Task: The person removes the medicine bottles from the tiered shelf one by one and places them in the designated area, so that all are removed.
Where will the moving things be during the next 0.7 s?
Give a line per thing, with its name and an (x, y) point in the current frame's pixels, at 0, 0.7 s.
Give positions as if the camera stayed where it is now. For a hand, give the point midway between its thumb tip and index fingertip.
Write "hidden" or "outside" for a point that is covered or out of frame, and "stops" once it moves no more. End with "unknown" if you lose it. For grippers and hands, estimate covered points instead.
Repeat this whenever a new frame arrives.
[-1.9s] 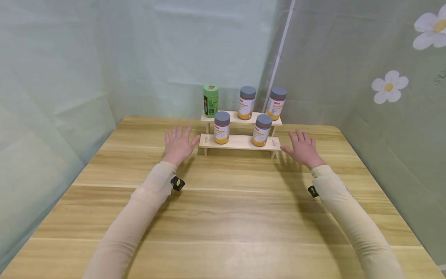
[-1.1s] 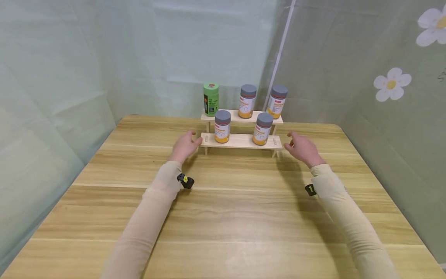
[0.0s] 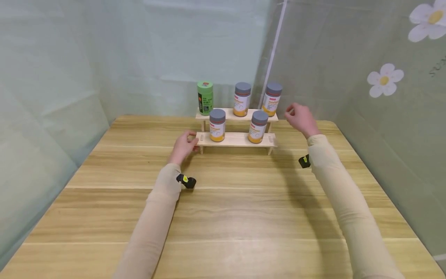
right hand: (280, 113) (272, 92)

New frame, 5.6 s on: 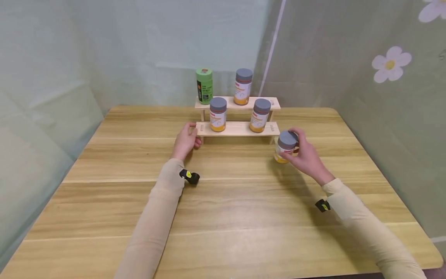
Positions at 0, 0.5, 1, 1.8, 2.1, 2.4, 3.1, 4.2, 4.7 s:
right hand: (278, 142) (283, 144) (286, 145) (288, 136) (283, 133) (278, 129) (262, 117) (250, 93) (243, 79)

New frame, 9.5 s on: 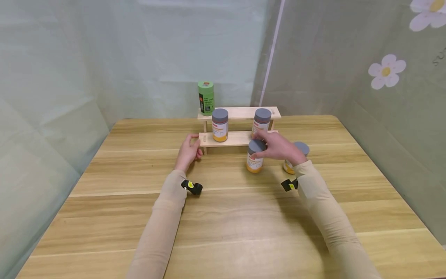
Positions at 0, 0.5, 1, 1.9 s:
right hand: (245, 149) (247, 149) (247, 150) (239, 142)

